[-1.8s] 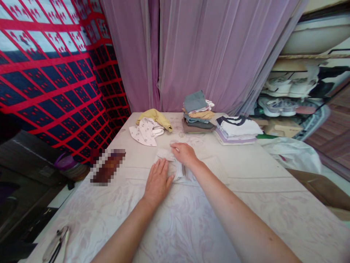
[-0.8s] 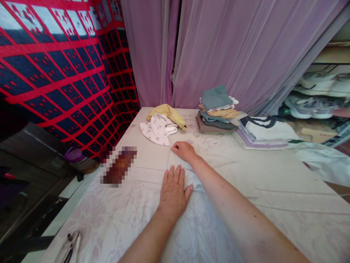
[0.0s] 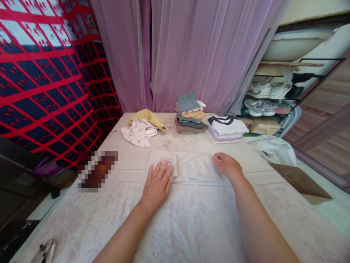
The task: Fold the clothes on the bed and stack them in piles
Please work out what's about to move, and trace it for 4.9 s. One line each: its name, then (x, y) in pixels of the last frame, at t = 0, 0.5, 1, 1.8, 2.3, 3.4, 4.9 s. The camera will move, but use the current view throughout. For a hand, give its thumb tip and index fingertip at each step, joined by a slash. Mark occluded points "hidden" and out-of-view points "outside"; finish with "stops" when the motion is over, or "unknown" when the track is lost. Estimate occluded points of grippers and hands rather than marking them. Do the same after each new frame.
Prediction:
plain white folded garment: (183, 167) (183, 166) (171, 156) (155, 168) (157, 168) (175, 156) (183, 165)
left hand: (170, 180)/(173, 167) (178, 181)/(178, 168) (168, 142)/(172, 150) (149, 166)/(149, 161) (151, 167)/(148, 163) (180, 156)/(179, 151) (183, 176)/(182, 163)
right hand: (213, 156)/(213, 156) (210, 167)/(211, 173) (170, 159)/(170, 155) (159, 163)/(157, 152) (160, 164)/(158, 158) (176, 151)/(170, 150) (189, 167)/(194, 173)

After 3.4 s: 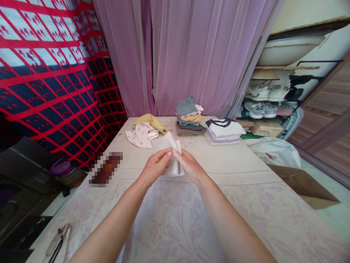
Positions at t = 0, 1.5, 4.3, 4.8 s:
plain white folded garment: (172, 155) (181, 165) hidden (229, 120)
left hand: (175, 154)/(175, 151) (181, 175)/(181, 163) unknown
right hand: (172, 150)/(168, 150) (187, 167)/(193, 173) (227, 156)/(221, 157) (226, 156)/(220, 158)

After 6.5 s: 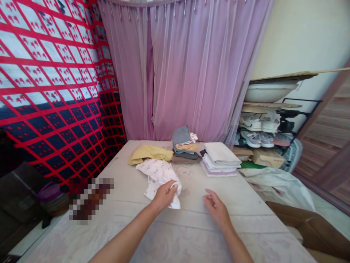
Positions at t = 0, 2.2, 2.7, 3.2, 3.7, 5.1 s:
white patterned shirt with pink collar: (159, 178) (157, 212) (171, 203) (171, 203) (161, 181) (161, 197)
right hand: (204, 197)/(205, 189) (164, 172)/(164, 169) (204, 164)/(206, 166) (218, 165)/(219, 163) (197, 166)/(196, 163) (191, 178)/(190, 173)

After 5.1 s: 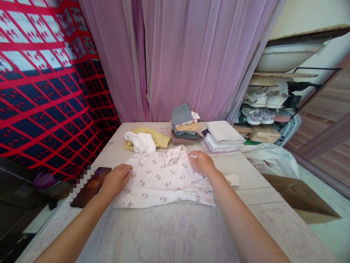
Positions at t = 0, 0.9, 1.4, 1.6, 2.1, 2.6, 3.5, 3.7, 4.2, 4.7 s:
white patterned shirt with pink collar: (163, 179) (165, 175) (166, 177) (164, 175) (163, 177) (161, 175) (163, 178) (163, 178) (162, 169) (167, 169)
left hand: (130, 171)/(132, 169) (142, 157)/(146, 151) (153, 175)/(153, 167) (152, 175)/(153, 166) (153, 175)/(153, 166) (149, 171)/(149, 161) (128, 166)/(125, 165) (131, 161)/(126, 160) (134, 152)/(130, 143) (138, 182)/(139, 172)
right hand: (193, 158)/(191, 154) (194, 150)/(191, 149) (188, 158)/(187, 159) (184, 166)/(184, 167) (183, 160)/(182, 161) (172, 128)/(172, 120) (206, 180)/(205, 178) (190, 160)/(188, 152) (193, 150)/(193, 144) (207, 190)/(203, 184)

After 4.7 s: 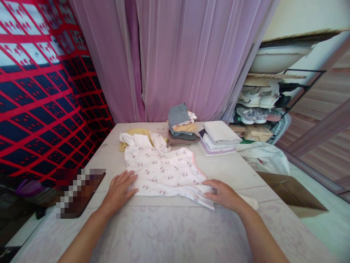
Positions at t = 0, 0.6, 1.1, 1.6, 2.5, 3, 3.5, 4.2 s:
white patterned shirt with pink collar: (164, 172) (162, 181) (161, 180) (160, 178) (162, 184) (162, 186) (159, 185) (157, 186)
left hand: (134, 187)/(135, 176) (120, 216)/(121, 217) (119, 196)/(123, 193) (121, 192)/(114, 184) (116, 209)/(117, 192) (116, 208)/(116, 194) (115, 199)/(115, 190) (109, 204)/(112, 196)
right hand: (206, 193)/(202, 186) (219, 198)/(214, 199) (201, 165)/(195, 161) (198, 176)/(199, 181) unknown

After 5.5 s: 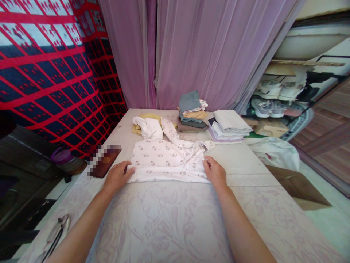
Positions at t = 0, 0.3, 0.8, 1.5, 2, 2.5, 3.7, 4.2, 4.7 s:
white patterned shirt with pink collar: (168, 160) (169, 161) (169, 161) (168, 160) (167, 161) (170, 161) (168, 161) (174, 152) (181, 126)
left hand: (133, 169)/(131, 165) (132, 171)/(128, 168) (132, 171)/(129, 166) (162, 194)/(164, 177) (148, 173)/(150, 167) (146, 174)/(148, 167) (148, 174)/(146, 166) (139, 153)/(136, 152) (111, 73)/(114, 78)
right hand: (205, 162)/(204, 159) (207, 170)/(208, 164) (209, 167)/(209, 160) (177, 190)/(171, 177) (192, 162)/(188, 155) (208, 153)/(209, 155) (205, 169)/(208, 173) (214, 142)/(213, 142) (248, 95)/(244, 94)

